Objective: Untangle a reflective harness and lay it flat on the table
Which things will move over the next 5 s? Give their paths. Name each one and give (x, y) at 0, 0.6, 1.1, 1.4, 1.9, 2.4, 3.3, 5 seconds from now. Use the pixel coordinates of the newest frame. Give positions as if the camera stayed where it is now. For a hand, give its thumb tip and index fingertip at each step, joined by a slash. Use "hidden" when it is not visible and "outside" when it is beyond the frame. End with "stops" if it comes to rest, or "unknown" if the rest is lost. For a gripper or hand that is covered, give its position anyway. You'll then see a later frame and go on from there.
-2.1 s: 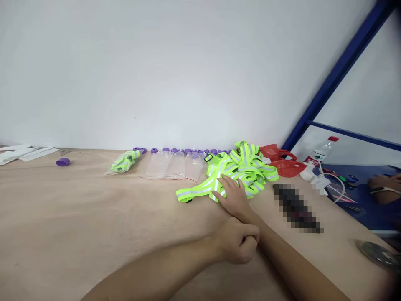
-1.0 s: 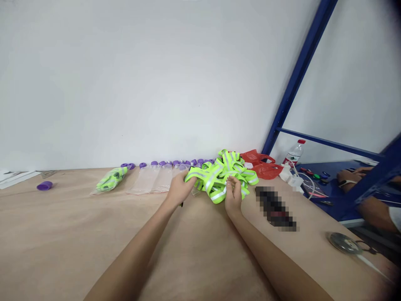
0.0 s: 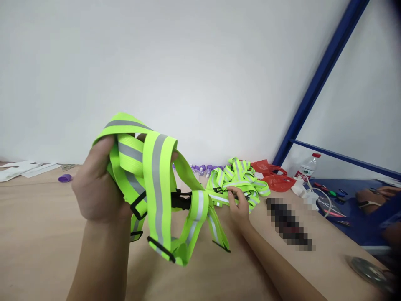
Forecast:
neon yellow reflective harness: (160, 188) (160, 192) (179, 198) (173, 196) (142, 202) (171, 218) (186, 225) (160, 227)
left hand: (111, 132)/(127, 138) (109, 139)/(117, 145) (142, 150)/(150, 162) (136, 154)/(158, 166) unknown
right hand: (229, 192)/(227, 190) (186, 182)/(172, 188) (181, 196)/(178, 194) (181, 203)/(171, 196) (180, 196)/(177, 178) (194, 189)/(189, 165) (207, 177)/(199, 167) (185, 226)/(183, 197)

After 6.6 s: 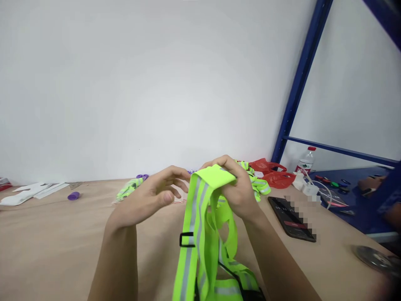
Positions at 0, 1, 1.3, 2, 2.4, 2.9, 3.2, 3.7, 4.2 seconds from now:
neon yellow reflective harness: (210, 234) (195, 221) (194, 224) (198, 219) (195, 223) (198, 187) (205, 186) (201, 199) (182, 205)
left hand: (179, 194)/(193, 182) (178, 172)/(190, 158) (182, 180)/(202, 165) (172, 167)/(179, 169) (149, 160)/(153, 162) (122, 155)/(126, 151) (125, 146)/(133, 142) (156, 160)/(154, 137) (161, 168)/(143, 136)
right hand: (208, 177)/(210, 172) (196, 179)/(194, 164) (200, 185)/(198, 169) (210, 173)/(219, 168) (245, 154)/(241, 144) (318, 149)/(322, 139) unknown

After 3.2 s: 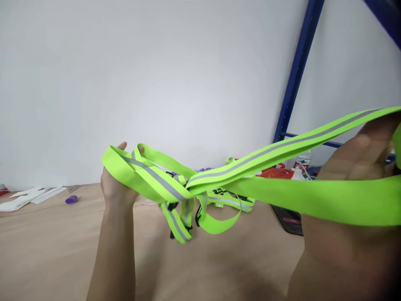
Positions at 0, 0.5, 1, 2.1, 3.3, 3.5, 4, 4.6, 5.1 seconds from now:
neon yellow reflective harness: (200, 186) (191, 200) (174, 207) (154, 206) (172, 217) (179, 212) (196, 214) (188, 214) (208, 233)
left hand: (118, 148)/(126, 143) (146, 161)/(145, 137) (148, 170)/(129, 138) (127, 163)/(95, 140) (160, 165)/(166, 157) (151, 162)/(162, 142) (192, 181)/(194, 180) (187, 176)/(181, 167) (195, 255)/(207, 202)

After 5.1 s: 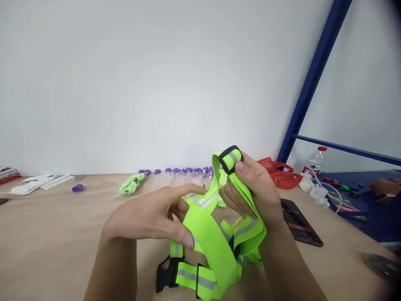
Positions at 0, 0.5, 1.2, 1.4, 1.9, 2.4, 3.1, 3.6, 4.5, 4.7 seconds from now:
neon yellow reflective harness: (216, 234) (209, 244) (195, 236) (192, 225) (182, 218) (192, 202) (189, 222) (188, 221) (194, 214) (206, 205)
left hand: (202, 255)/(214, 201) (212, 244)/(211, 199) (202, 172)/(194, 175) (187, 156)/(180, 160) (165, 150)/(162, 159) (154, 179)/(169, 161) (173, 182)/(176, 163) (195, 193)/(195, 151) (178, 172)/(187, 171) (180, 176)/(191, 176)
right hand: (233, 159)/(227, 167) (200, 188)/(202, 197) (187, 198)/(196, 188) (203, 181)/(203, 182) (209, 171)/(199, 166) (293, 146)/(302, 141) (221, 180)/(218, 184) (204, 177)/(202, 187) (217, 164)/(219, 165) (239, 150)/(239, 151)

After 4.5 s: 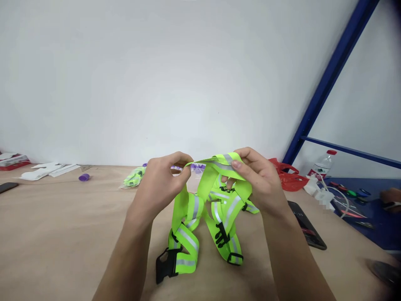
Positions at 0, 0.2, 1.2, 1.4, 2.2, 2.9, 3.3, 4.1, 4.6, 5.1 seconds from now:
neon yellow reflective harness: (204, 209) (216, 201) (223, 198) (220, 199) (189, 211) (188, 215) (201, 214) (201, 204) (204, 206) (228, 213)
left hand: (187, 167)/(196, 166) (189, 171)/(200, 171) (189, 169)/(189, 177) (184, 163)/(182, 178) (175, 151)/(179, 157) (173, 143)/(171, 142) (185, 146)/(189, 144) (189, 175)/(190, 141) (165, 152)/(163, 137) (156, 169)/(153, 173)
right hand: (230, 160)/(231, 161) (253, 148)/(252, 149) (275, 143)/(277, 147) (276, 142)/(277, 146) (209, 168)/(214, 168) (181, 201)/(182, 192) (208, 179)/(198, 181) (216, 162)/(211, 166) (215, 171)/(212, 180) (238, 155)/(236, 158)

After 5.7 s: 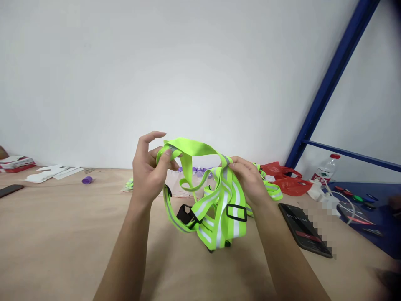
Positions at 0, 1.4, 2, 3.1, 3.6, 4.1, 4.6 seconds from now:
neon yellow reflective harness: (207, 196) (208, 195) (188, 198) (166, 182) (154, 178) (153, 176) (163, 188)
left hand: (174, 150)/(165, 136) (185, 157)/(182, 148) (185, 151)/(183, 140) unknown
right hand: (227, 164)/(226, 166) (229, 159)/(225, 162) (202, 186)/(204, 194) (178, 213)/(178, 215) (205, 178)/(208, 185) (218, 184)/(217, 181) (210, 189)/(212, 192)

